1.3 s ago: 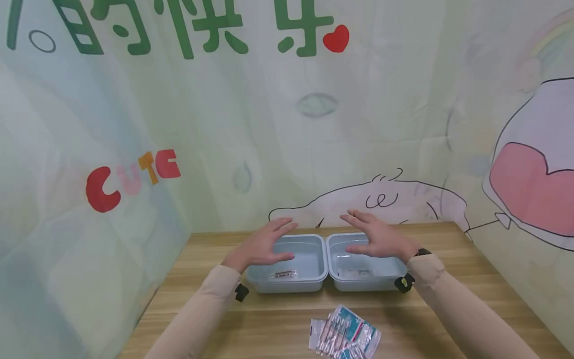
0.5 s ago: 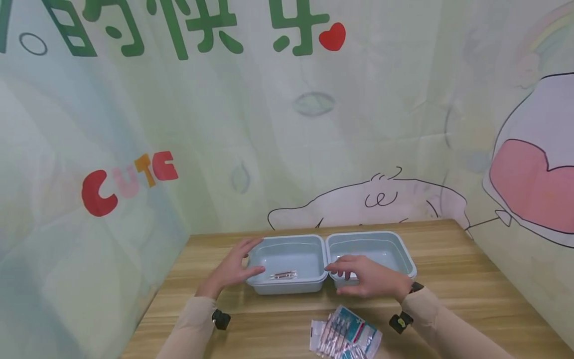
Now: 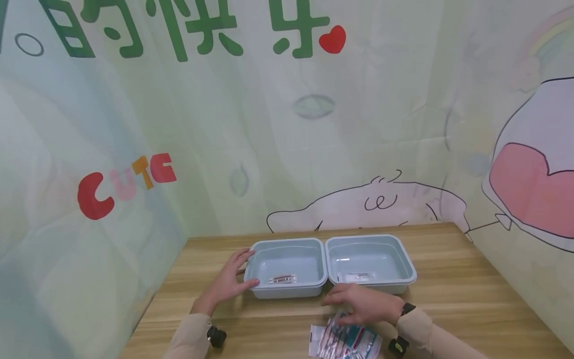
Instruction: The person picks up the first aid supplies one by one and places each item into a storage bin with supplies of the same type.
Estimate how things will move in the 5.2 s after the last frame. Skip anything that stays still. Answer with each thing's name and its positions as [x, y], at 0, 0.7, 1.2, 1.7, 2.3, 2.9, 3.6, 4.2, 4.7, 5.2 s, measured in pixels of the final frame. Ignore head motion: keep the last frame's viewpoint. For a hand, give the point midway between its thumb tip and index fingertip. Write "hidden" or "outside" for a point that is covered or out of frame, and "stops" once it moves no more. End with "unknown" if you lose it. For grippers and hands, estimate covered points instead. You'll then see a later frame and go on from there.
clear packet of brown cotton swabs: [334, 340] [334, 340] [333, 342] [334, 342] [329, 329] [321, 309] [314, 290] [312, 270] [310, 260] [306, 254]
right hand: [317, 312] [318, 328] [321, 334] [322, 333] [320, 320] [316, 307] [311, 291] [308, 272] [306, 263] [303, 257]

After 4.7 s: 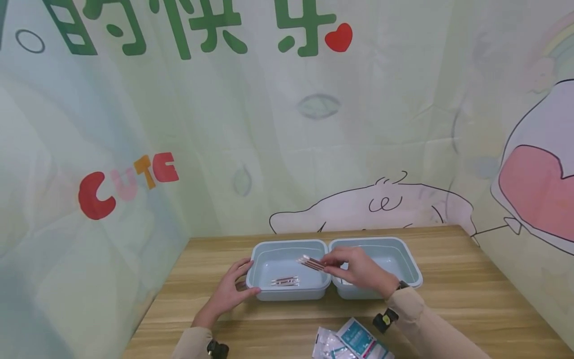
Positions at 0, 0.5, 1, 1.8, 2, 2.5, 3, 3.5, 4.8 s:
clear packet of brown cotton swabs: [314, 263] [310, 257] [307, 249] [304, 271] stops
right hand: [310, 266] [306, 259] [303, 254] [303, 247] [303, 248] [307, 248] [315, 252] [325, 260] [340, 285]

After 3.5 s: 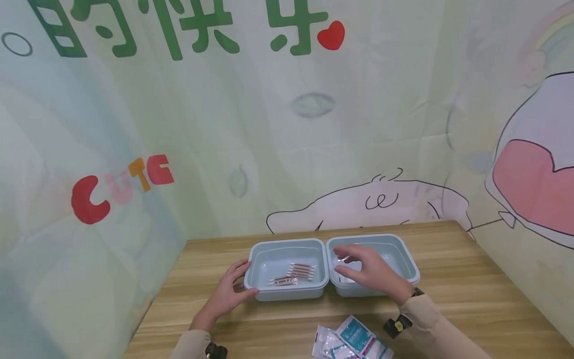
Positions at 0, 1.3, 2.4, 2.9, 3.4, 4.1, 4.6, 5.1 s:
right hand: [322, 259] [337, 284] [346, 299] [353, 311] [353, 319] [347, 331] [341, 339] [339, 351]

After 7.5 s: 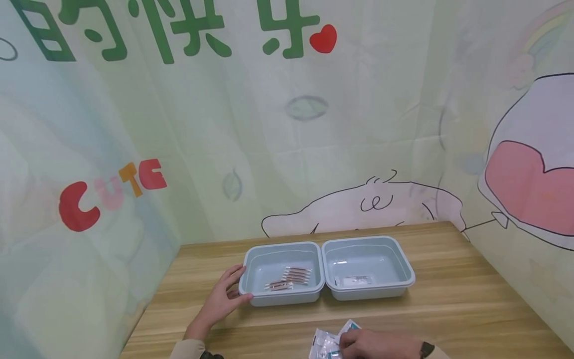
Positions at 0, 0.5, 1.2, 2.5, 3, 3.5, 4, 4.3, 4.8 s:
clear packet of brown cotton swabs: hidden hidden [347, 352] [327, 323] [322, 314] [320, 305] [319, 298] [319, 292] [317, 279]
right hand: outside [338, 357] [338, 346] [329, 319] [325, 311] [324, 303] [322, 296] [322, 291] [321, 280]

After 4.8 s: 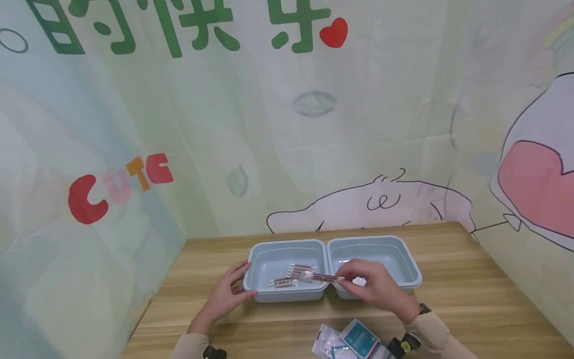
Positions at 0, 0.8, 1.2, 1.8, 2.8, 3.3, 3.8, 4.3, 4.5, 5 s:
clear packet of brown cotton swabs: [322, 277] [318, 260] [316, 257] [312, 251] [307, 247] [304, 242] [303, 243] [295, 267] [290, 262] [290, 262]
right hand: [326, 279] [320, 265] [318, 262] [315, 257] [311, 252] [308, 248] [305, 248] [297, 257] [297, 258] [303, 255]

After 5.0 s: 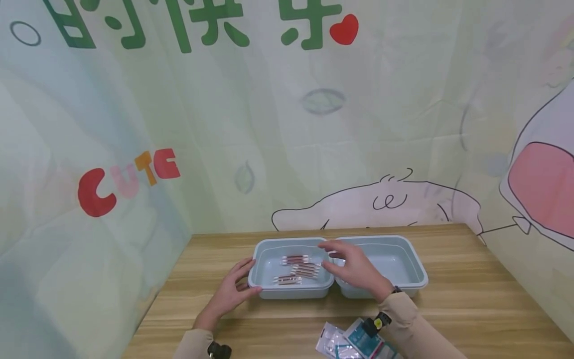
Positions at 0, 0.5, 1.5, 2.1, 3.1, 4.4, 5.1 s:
right hand: [308, 253] [321, 249] [358, 239] [377, 237] [395, 244] [403, 254] [404, 253]

